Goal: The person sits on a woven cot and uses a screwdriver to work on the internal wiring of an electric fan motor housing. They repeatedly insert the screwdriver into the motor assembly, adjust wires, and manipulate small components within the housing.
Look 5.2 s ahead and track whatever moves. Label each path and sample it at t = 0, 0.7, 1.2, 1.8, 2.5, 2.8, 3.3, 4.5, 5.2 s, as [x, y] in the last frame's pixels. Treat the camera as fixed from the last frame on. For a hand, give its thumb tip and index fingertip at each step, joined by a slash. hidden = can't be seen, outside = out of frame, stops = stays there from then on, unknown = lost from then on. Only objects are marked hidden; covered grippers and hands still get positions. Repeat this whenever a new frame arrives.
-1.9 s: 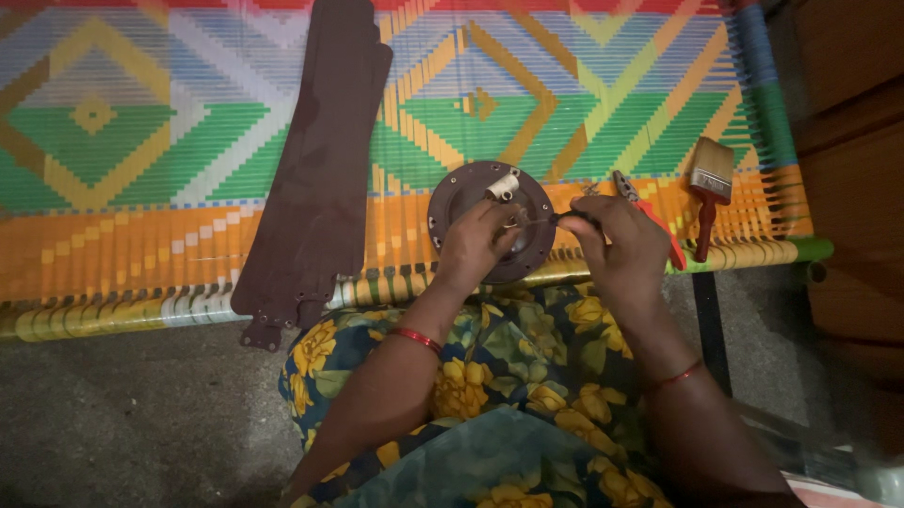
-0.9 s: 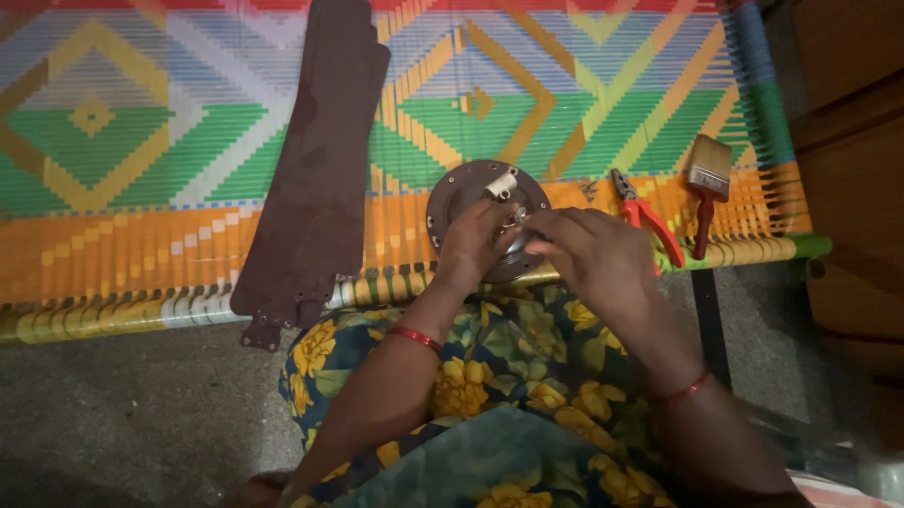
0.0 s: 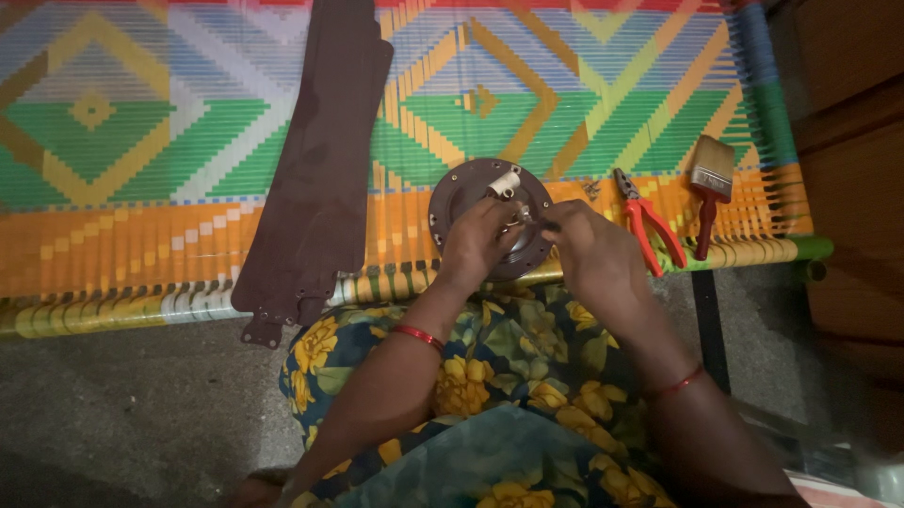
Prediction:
right hand: [557, 233]/[552, 214] [540, 231]/[577, 220] [535, 232]/[563, 174] [547, 240]/[545, 210] [547, 242]/[539, 197] [543, 236]/[541, 207] [535, 251]/[565, 228] [542, 238]/[555, 217] [540, 241]/[572, 225]

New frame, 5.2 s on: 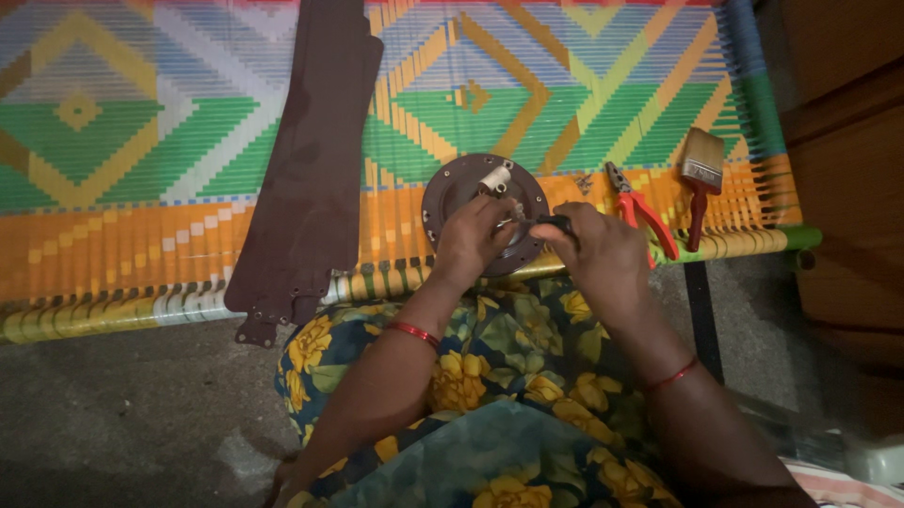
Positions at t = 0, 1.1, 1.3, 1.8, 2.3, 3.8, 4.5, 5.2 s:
black-handled screwdriver: [548, 220] [557, 265] [555, 267] [551, 253] [548, 252] [544, 250] [543, 250] [545, 259]
right hand: [534, 234]/[565, 218] [580, 279]/[571, 263] [561, 283]/[560, 257] [563, 278]/[561, 256] [559, 280]/[555, 254] [561, 279]/[551, 248] [566, 284]/[560, 263] [540, 266]/[554, 263]

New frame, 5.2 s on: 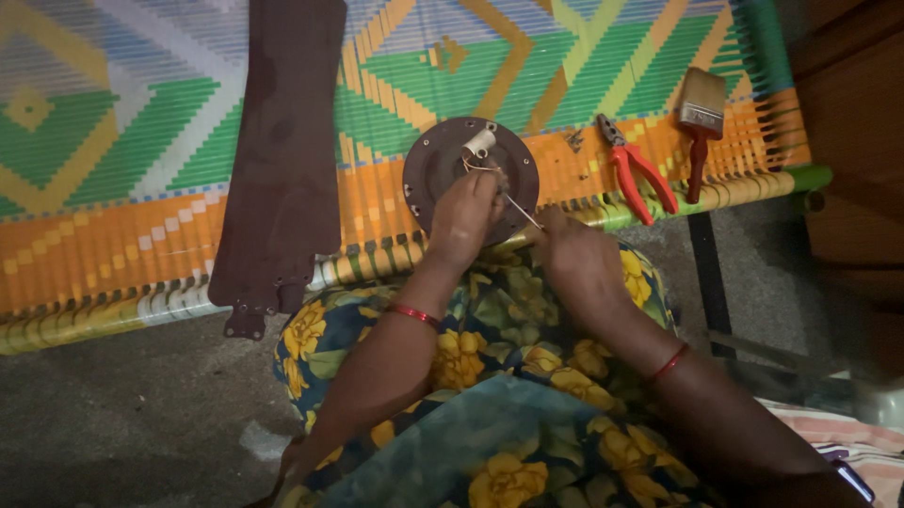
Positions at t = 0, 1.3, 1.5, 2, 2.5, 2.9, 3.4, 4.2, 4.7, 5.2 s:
black-handled screwdriver: [538, 226] [535, 234] [547, 232] [539, 221] [536, 219] [532, 218] [528, 215] [556, 188] [540, 168] [536, 175]
left hand: [499, 196]/[498, 179] [499, 196]/[498, 173] [501, 192]/[498, 169] [499, 191]/[496, 168] [501, 193]/[499, 173] [501, 197]/[501, 179] [499, 198]/[500, 177] [502, 192]/[506, 167] [482, 197]/[482, 195] [489, 193]/[494, 198]
right hand: [533, 233]/[547, 229] [543, 225]/[533, 230] [546, 250]/[551, 222] [546, 240]/[543, 216] [546, 240]/[543, 218] [553, 255]/[542, 219] [544, 240]/[540, 225] [551, 187]/[545, 184] [527, 171]/[527, 174] [523, 185]/[521, 181]

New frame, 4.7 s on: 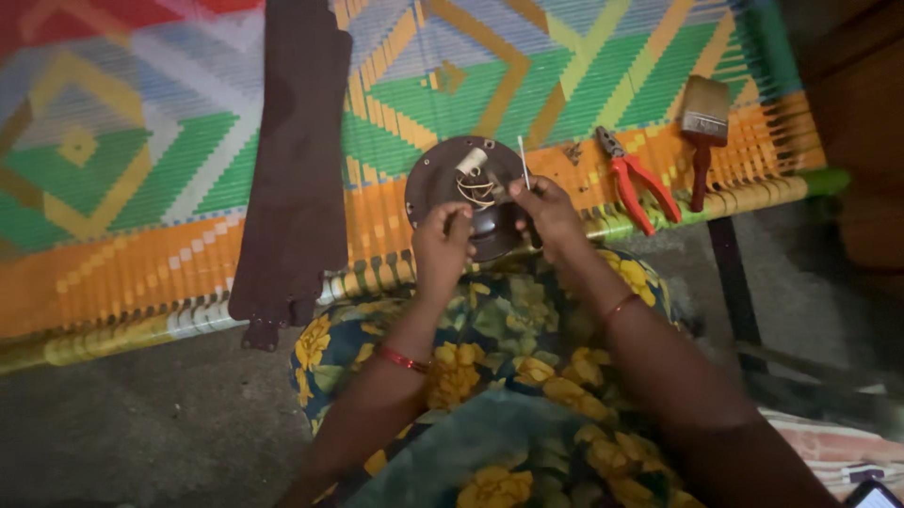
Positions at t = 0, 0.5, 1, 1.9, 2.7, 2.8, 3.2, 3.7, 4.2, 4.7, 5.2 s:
black-handled screwdriver: [528, 185] [524, 192] [526, 188] [532, 189] [528, 186] [528, 185] [526, 188] [526, 186] [526, 186] [534, 192] [531, 232]
left hand: [468, 215]/[469, 213] [479, 210]/[484, 215] [483, 204]/[488, 206] [499, 226]/[471, 214] [499, 214]/[497, 185] [498, 213]/[496, 185] [497, 212]/[497, 184] [499, 209]/[497, 180] [496, 208]/[497, 178] [495, 207]/[493, 181] [493, 206]/[487, 185]
right hand: [515, 188]/[516, 190] [510, 202]/[510, 198] [513, 195]/[512, 197] [519, 198]/[520, 199] [515, 193]/[514, 191] [515, 193]/[515, 193] [512, 193]/[512, 190] [512, 191]/[511, 189] [514, 190]/[513, 188] [525, 210]/[533, 171] [543, 262]/[542, 235]

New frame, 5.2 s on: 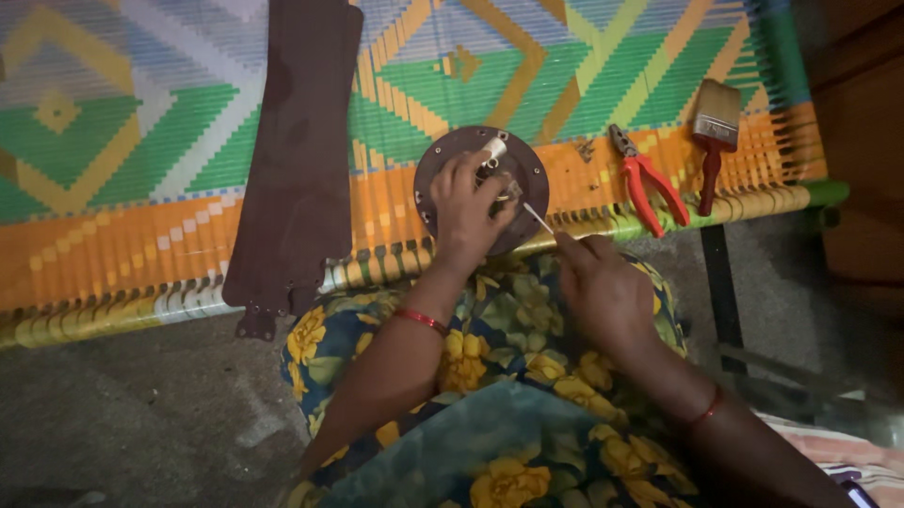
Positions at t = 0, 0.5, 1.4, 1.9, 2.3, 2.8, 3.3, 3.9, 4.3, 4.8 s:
black-handled screwdriver: [552, 233] [547, 228] [546, 229] [541, 225] [538, 222] [547, 221] [568, 208] [542, 170] stops
left hand: [510, 204]/[507, 182] [511, 202]/[511, 180] [511, 206]/[509, 186] [511, 204]/[511, 183] [508, 202]/[507, 184] [505, 186]/[507, 174] [500, 207]/[491, 168] [506, 196]/[502, 191] [506, 193]/[498, 172] [500, 191]/[494, 181]
right hand: [562, 263]/[562, 236] [553, 255]/[554, 232] [556, 254]/[553, 229] [558, 261]/[546, 222] [555, 252]/[550, 234] [555, 220]/[548, 211] [579, 222]/[567, 219] [518, 177]/[523, 174] [523, 178]/[524, 177] [524, 173]/[523, 175]

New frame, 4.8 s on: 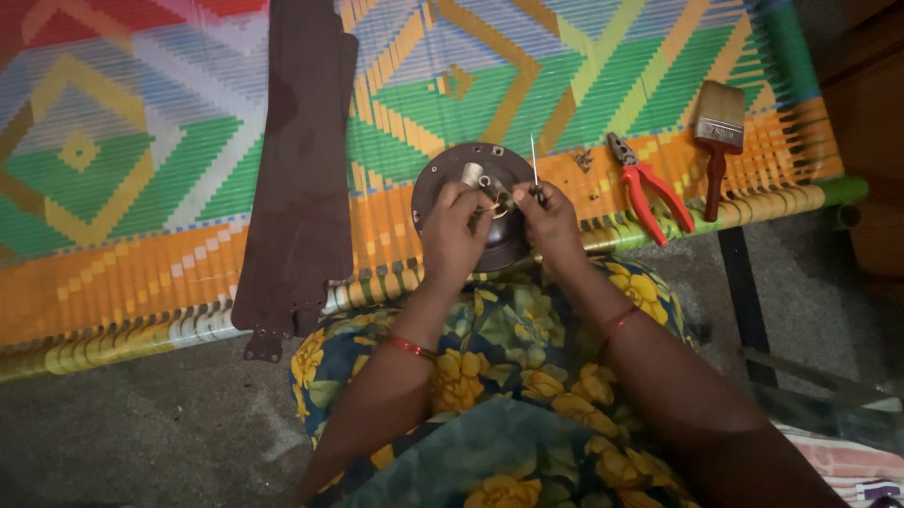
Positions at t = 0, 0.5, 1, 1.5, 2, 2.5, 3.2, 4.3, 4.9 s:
white capacitor with wires: [470, 175] [469, 174] [467, 184] [468, 196] [461, 196] [461, 198] [464, 180] stops
left hand: [491, 212]/[485, 203] [488, 216]/[488, 210] [485, 213]/[478, 205] [468, 213]/[466, 164] [478, 218]/[489, 204] [495, 220]/[494, 211] [497, 217]/[493, 212] [495, 214]/[493, 202] [492, 209]/[491, 206]

